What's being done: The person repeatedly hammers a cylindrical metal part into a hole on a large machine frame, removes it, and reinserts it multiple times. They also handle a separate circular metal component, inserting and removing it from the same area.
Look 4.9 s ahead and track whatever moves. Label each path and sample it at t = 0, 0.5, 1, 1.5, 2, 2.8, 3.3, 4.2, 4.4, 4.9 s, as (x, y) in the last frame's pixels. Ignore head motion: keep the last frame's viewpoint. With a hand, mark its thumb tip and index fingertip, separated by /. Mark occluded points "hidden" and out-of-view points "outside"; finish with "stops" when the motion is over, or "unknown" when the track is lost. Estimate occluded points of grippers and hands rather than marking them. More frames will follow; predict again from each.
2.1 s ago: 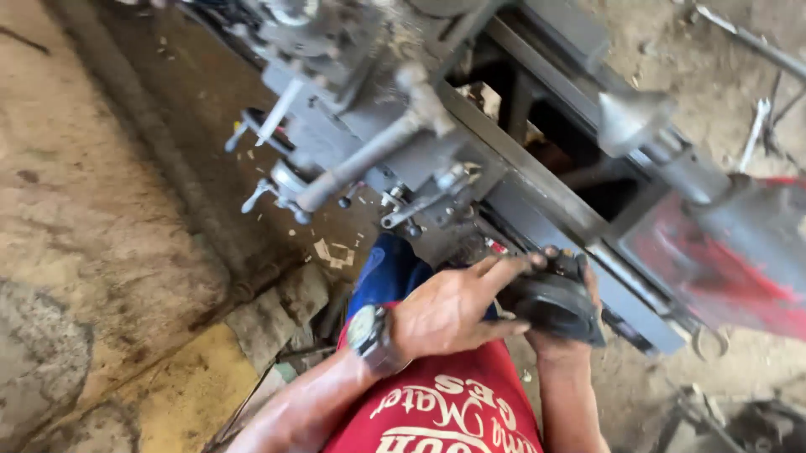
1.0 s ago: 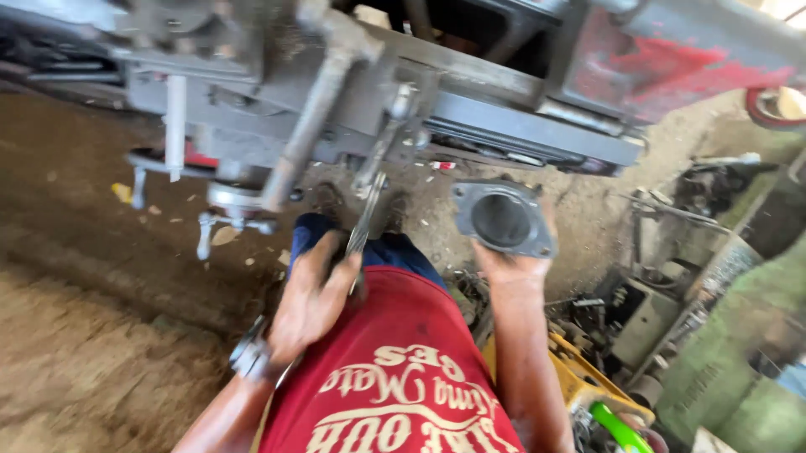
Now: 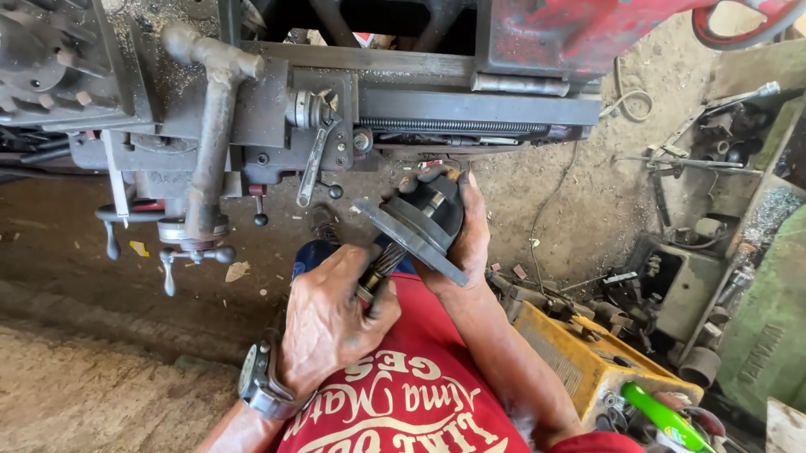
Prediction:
dark flanged metal housing: (421, 223) (419, 227) (413, 227) (409, 233) (392, 240) (344, 317) (413, 238) (304, 157) (301, 158) (296, 148)
splined steel shaft with gear end: (384, 264) (387, 264) (383, 266) (382, 269) (356, 276) (331, 322) (322, 260) (257, 174) (259, 174) (254, 162)
left hand: (385, 280)/(374, 268) (397, 288)/(383, 262) (401, 293)/(380, 255) (395, 285)/(380, 263) (375, 288)/(372, 280) (373, 290)/(378, 285) (328, 278)/(327, 272) (263, 198)/(255, 199) (266, 197)/(256, 190) (259, 190)/(251, 187)
right hand: (468, 175)/(425, 180) (464, 182)/(423, 186) (457, 191)/(423, 186) (450, 189)/(419, 191) (425, 226)/(399, 190) (319, 381)/(333, 290) (379, 275)/(415, 184) (291, 189)/(316, 145) (288, 185)/(314, 143) (291, 183)/(312, 138)

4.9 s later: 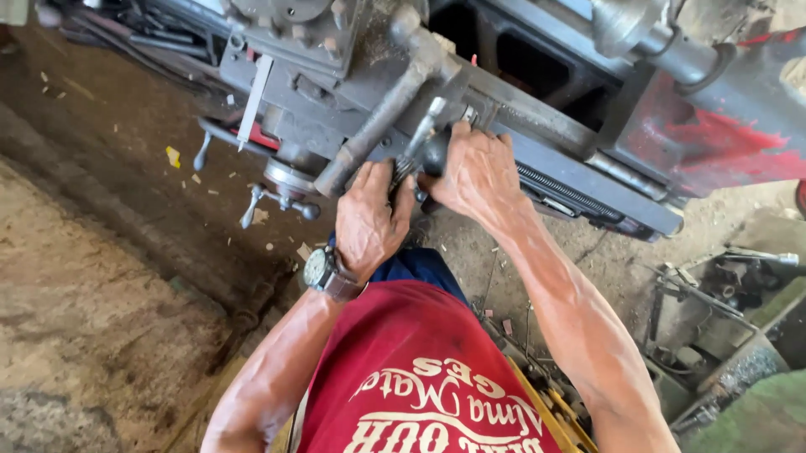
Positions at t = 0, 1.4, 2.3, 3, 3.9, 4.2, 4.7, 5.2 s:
dark flanged metal housing: (437, 154) (509, 239) (564, 296) (558, 299) (483, 219) (475, 184) (497, 203) (532, 235)
splined steel shaft with gear end: (411, 154) (425, 199) (498, 246) (475, 226) (438, 213) (404, 210) (391, 212) (418, 267)
left hand: (406, 180)/(394, 173) (421, 226)/(406, 227) (479, 271)/(478, 251) (467, 249)/(455, 229) (432, 246)/(415, 241) (404, 237)/(394, 232) (408, 238)/(398, 246) (422, 315)/(400, 269)
right hand: (417, 182)/(454, 151) (544, 240)/(477, 210) (590, 284)/(516, 272) (559, 304)/(494, 270) (458, 248)/(500, 208) (451, 216)/(495, 163) (454, 219)/(496, 179) (592, 202)/(532, 199)

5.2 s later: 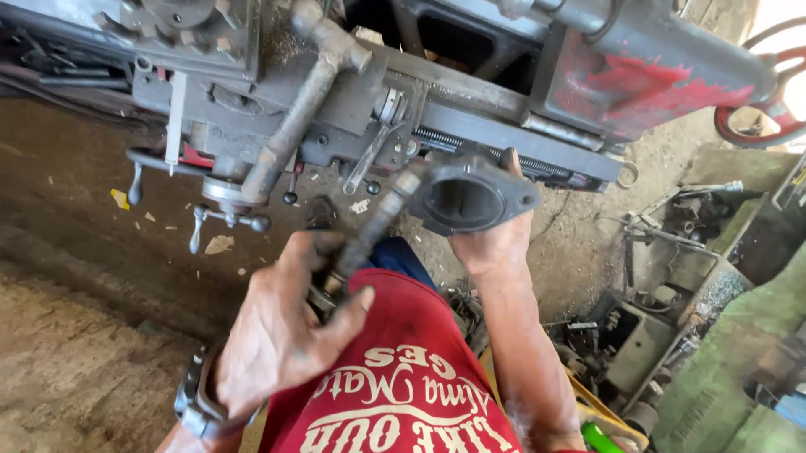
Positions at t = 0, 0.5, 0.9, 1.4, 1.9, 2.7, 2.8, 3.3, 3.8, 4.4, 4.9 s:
dark flanged metal housing: (469, 198) (446, 219) (454, 224) (446, 228) (455, 231) (455, 237) (454, 238) (455, 237) (459, 232) (436, 217) (415, 217)
splined steel shaft with gear end: (358, 249) (403, 256) (413, 257) (411, 262) (407, 260) (409, 263) (407, 262) (408, 263) (419, 252) (382, 247) (357, 242)
left hand: (369, 295)/(342, 255) (416, 282)/(392, 251) (429, 291)/(402, 255) (431, 296)/(403, 250) (396, 293)/(378, 272) (384, 277)/(397, 284) (402, 301)/(388, 258) (409, 301)/(379, 261) (414, 302)/(385, 242) (377, 283)/(353, 249) (351, 257)/(351, 240)
right hand: (518, 154)/(462, 162) (492, 207)/(469, 179) (499, 210)/(476, 177) (490, 216)/(476, 182) (499, 230)/(496, 169) (499, 236)/(503, 171) (494, 237)/(502, 171) (499, 235)/(497, 175) (444, 230)/(490, 203) (470, 218)/(464, 170) (454, 216)/(445, 177)

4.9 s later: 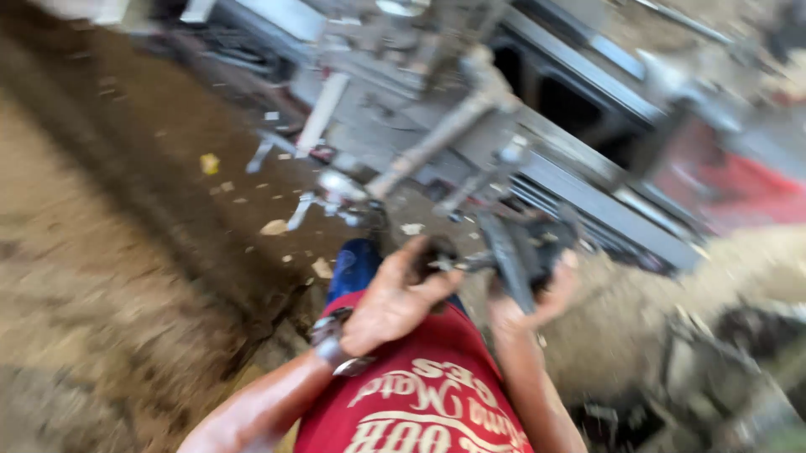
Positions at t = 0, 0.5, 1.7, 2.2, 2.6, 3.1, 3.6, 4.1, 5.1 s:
dark flanged metal housing: (526, 254) (550, 253) (519, 285) (543, 287) (699, 283) (711, 235) (673, 219) (637, 206) (601, 212)
splined steel shaft with gear end: (469, 263) (488, 266) (462, 306) (460, 273) (446, 227) (441, 185) (430, 187) hidden hidden
left hand: (462, 275)/(461, 260) (482, 294)/(466, 270) (433, 280)/(438, 273) (472, 296)/(481, 288) (456, 240)/(442, 231) (450, 177)/(430, 163) (446, 193)/(418, 169) (457, 178)/(426, 150) (648, 237)/(591, 185)
right hand: (570, 263)/(564, 226) (601, 266)/(587, 217) (492, 330)/(531, 240) (574, 311)/(554, 259) (760, 283)/(734, 244) (748, 207)/(708, 218) (684, 192)/(656, 203) (654, 187)/(629, 186) (613, 212)/(612, 198)

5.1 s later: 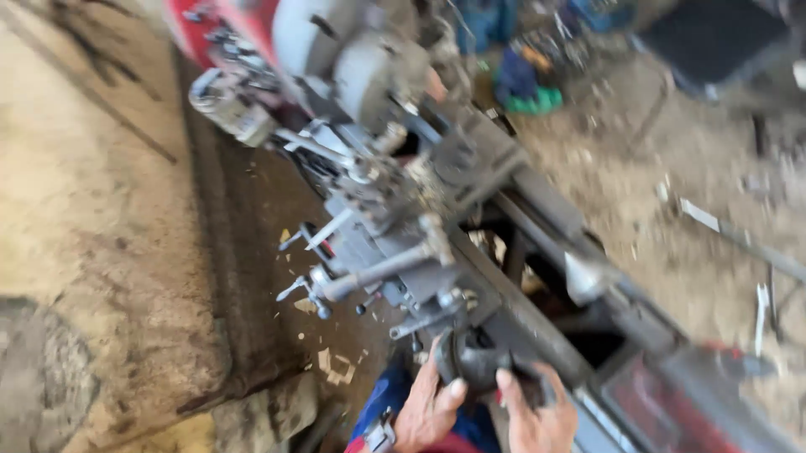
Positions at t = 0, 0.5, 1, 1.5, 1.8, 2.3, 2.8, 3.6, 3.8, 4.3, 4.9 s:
dark flanged metal housing: (476, 361) (329, 334) (180, 264) (176, 254) (171, 188) (165, 137) (173, 126) (203, 143) (213, 154) (220, 156) (228, 154)
left hand: (461, 382)/(467, 331) (290, 349)/(313, 304) (142, 256)/(199, 247) (177, 239)/(214, 247) (177, 178)/(208, 192) (174, 124)/(194, 144) (184, 112)/(196, 135) (171, 62)/(178, 86) (188, 51)/(201, 60) (246, 86)/(249, 74) (226, 66)/(230, 63)
right hand: (503, 373)/(515, 362) (366, 342)/(378, 336) (199, 270)/(220, 268) (156, 251)/(187, 245) (144, 178)/(169, 185) (150, 132)/(158, 147) (159, 122)/(168, 135) (203, 141)/(210, 146) (215, 152)/(221, 156) (217, 159)/(219, 162) (229, 153)/(237, 165)

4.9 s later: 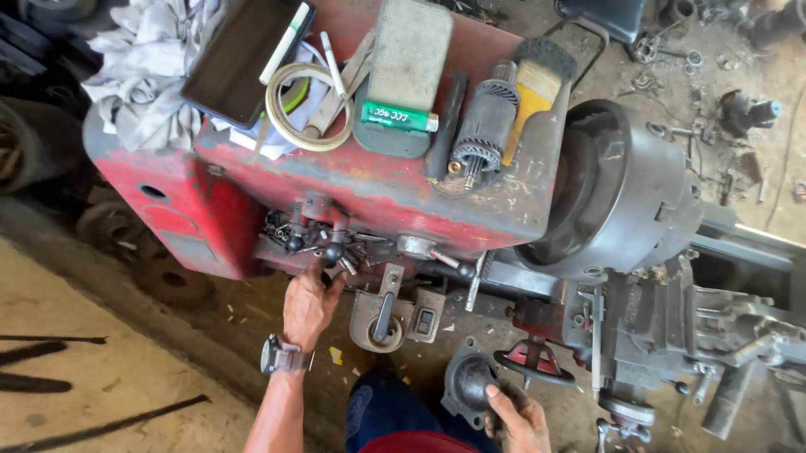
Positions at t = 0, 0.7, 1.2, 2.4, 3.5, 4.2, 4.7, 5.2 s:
dark flanged metal housing: (472, 383) (525, 399) (615, 447) outside outside outside outside outside
left hand: (346, 276)/(330, 265) (440, 192)/(449, 173) (469, 283)/(482, 274) outside outside outside outside outside
right hand: (494, 384)/(491, 386) (542, 422)/(531, 412) outside outside outside/(784, 343) outside outside outside

